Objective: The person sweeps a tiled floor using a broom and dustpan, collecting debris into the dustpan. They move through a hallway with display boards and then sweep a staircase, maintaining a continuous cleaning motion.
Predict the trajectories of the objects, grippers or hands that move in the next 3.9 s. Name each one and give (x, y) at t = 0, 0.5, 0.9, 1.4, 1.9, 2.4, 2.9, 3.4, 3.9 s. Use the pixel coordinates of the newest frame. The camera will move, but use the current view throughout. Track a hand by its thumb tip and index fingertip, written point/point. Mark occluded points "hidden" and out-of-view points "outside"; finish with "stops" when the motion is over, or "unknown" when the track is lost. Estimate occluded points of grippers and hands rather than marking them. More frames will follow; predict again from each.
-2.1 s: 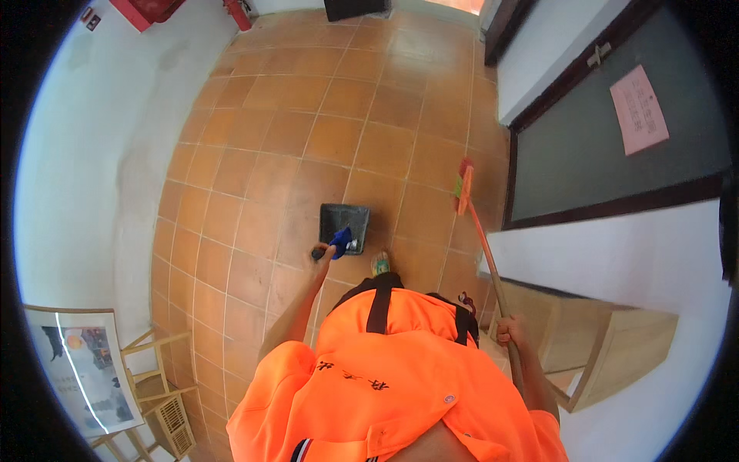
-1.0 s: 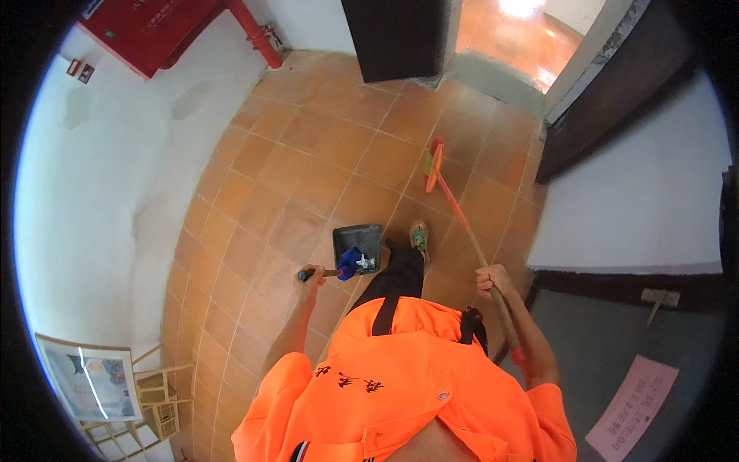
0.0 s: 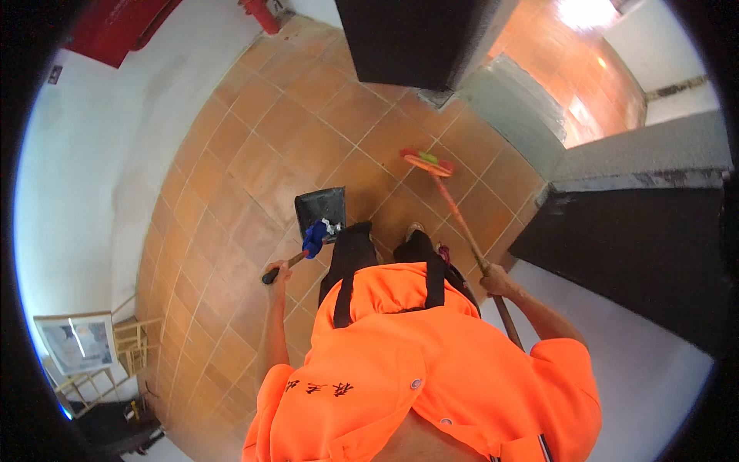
orange broom with long handle: (457, 215) (332, 117) (295, 48) (241, 28) (266, 24) outside outside (255, 16) outside
dark long-handled dustpan with blue wrap: (319, 223) (302, 233) (251, 182) (219, 134) (209, 102) (200, 51) (201, 44) (204, 34) (214, 14)
left hand: (284, 263)/(284, 266) (273, 259)/(274, 263) (236, 221)/(239, 226) (195, 173)/(199, 177) (187, 130)/(188, 134) (171, 78)/(169, 81) (181, 62)/(180, 63) (174, 54)/(173, 54) (179, 27)/(177, 29)
right hand: (483, 278)/(485, 279) (380, 150)/(387, 151) (332, 70)/(339, 69) (261, 29)/(264, 30) (301, 4)/(303, 5) outside outside (242, 19)/(258, 20) outside

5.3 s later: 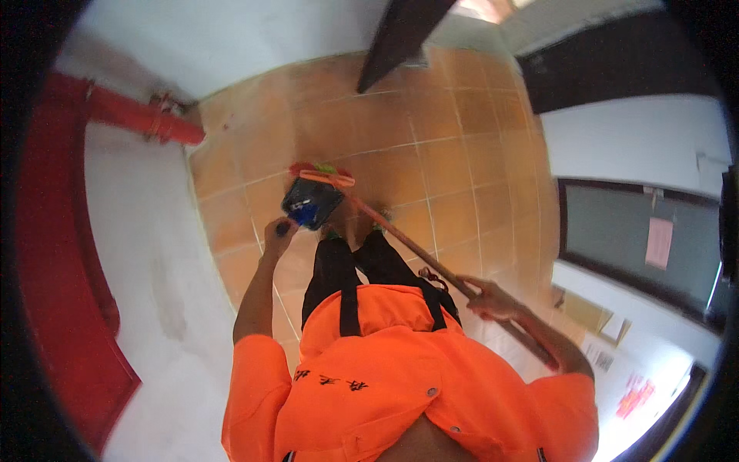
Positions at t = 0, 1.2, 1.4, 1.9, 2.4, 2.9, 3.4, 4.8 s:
orange broom with long handle: (381, 221) (537, 218) (554, 212) (565, 181) (577, 120) (559, 27) outside outside
dark long-handled dustpan with blue wrap: (309, 206) (419, 157) (450, 124) (521, 83) (536, 36) outside outside outside
left hand: (295, 225)/(292, 225) (378, 144)/(372, 149) (421, 97)/(413, 101) (507, 62)/(502, 62) (524, 22)/(521, 23) outside outside outside
right hand: (469, 305)/(458, 278) (526, 257)/(524, 248) (544, 228)/(540, 227) (559, 186)/(559, 187) (577, 119)/(580, 118) (558, 25)/(560, 28) outside outside

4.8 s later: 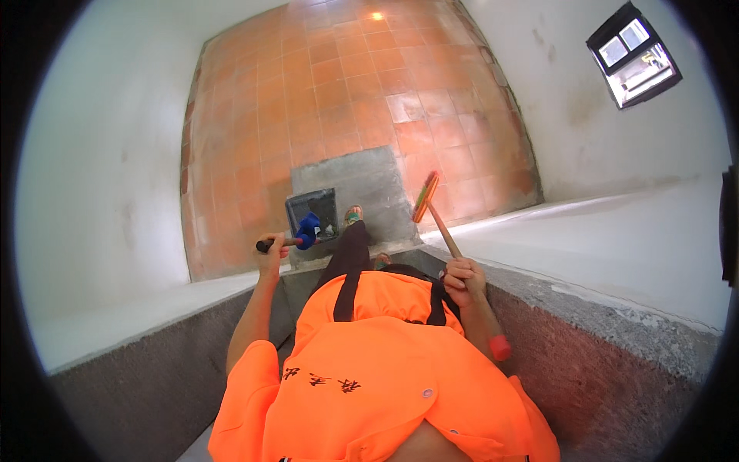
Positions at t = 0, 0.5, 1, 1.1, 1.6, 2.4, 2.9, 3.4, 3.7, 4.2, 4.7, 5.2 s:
orange broom with long handle: (441, 226) (443, 210) (453, 160) (455, 155) (463, 159) (434, 128) (448, 67) (435, 26) (434, 12) outside outside outside
dark long-handled dustpan with blue wrap: (311, 219) (321, 190) (322, 174) (324, 171) (338, 132) (349, 103) (360, 79) (372, 24) (382, 2) outside outside outside
left hand: (280, 235)/(281, 238) (295, 204)/(295, 208) (299, 189)/(299, 193) (299, 183)/(299, 187) (309, 136)/(308, 140) (328, 108)/(326, 111) (345, 80)/(344, 83) (364, 25)/(363, 27) (377, 5)/(376, 6) outside outside outside
right hand: (464, 258)/(468, 263) (468, 216)/(473, 222) (470, 168)/(473, 170) (470, 165)/(471, 165) (475, 165)/(475, 164) (438, 124)/(439, 125) (442, 64)/(442, 65) (435, 23)/(435, 22) (434, 9)/(434, 8) outside outside outside

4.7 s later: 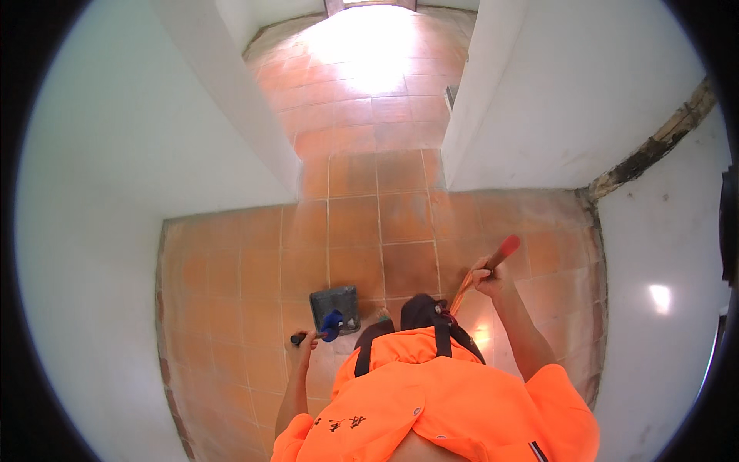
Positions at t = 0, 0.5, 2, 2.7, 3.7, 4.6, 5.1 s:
orange broom with long handle: (471, 283) (440, 109) (413, 36) (427, 34) (416, 35) (430, 23) (441, 19)
dark long-handled dustpan with blue wrap: (334, 314) (359, 177) (363, 62) (387, 39) (390, 42) (364, 50) (368, 45)
left hand: (311, 334)/(310, 336) (329, 189)/(328, 191) (345, 59)/(343, 61) (376, 39)/(375, 40) (381, 39)/(379, 41) (352, 49)/(351, 52) (349, 47)/(348, 48)
right hand: (488, 253)/(491, 259) (453, 111)/(456, 110) (417, 45)/(416, 45) (427, 39)/(428, 40) (413, 34)/(414, 36) (433, 29)/(433, 29) (435, 20)/(435, 20)

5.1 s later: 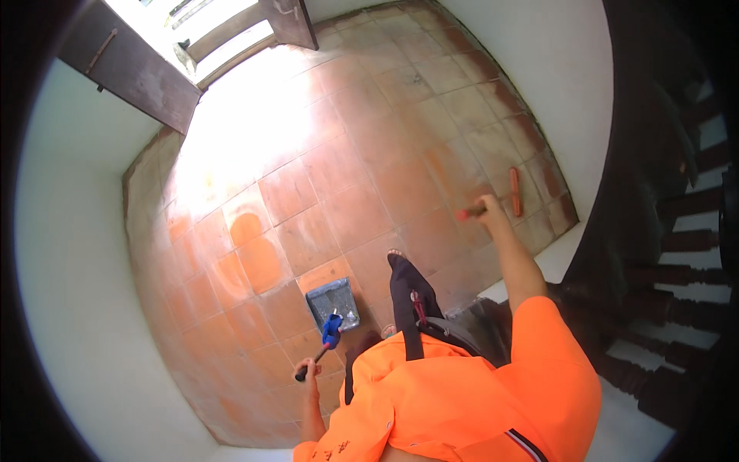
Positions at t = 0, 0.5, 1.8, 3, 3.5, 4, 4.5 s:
orange broom with long handle: (499, 202) (391, 162) (276, 271) (380, 394) (397, 387) (444, 424) (464, 450)
dark long-handled dustpan with blue wrap: (333, 312) (311, 292) (300, 351) (325, 367) (340, 360) (376, 376) (473, 404)
left hand: (310, 363)/(309, 364) (290, 364)/(291, 366) (316, 397)/(315, 399) (340, 395)/(337, 395) (325, 368)/(323, 370) (363, 370)/(357, 374) (435, 412)/(433, 410)
right hand: (479, 198)/(480, 201) (366, 204)/(365, 203) (325, 272)/(332, 270) (437, 440)/(442, 439) (419, 427)/(422, 426) outside outside

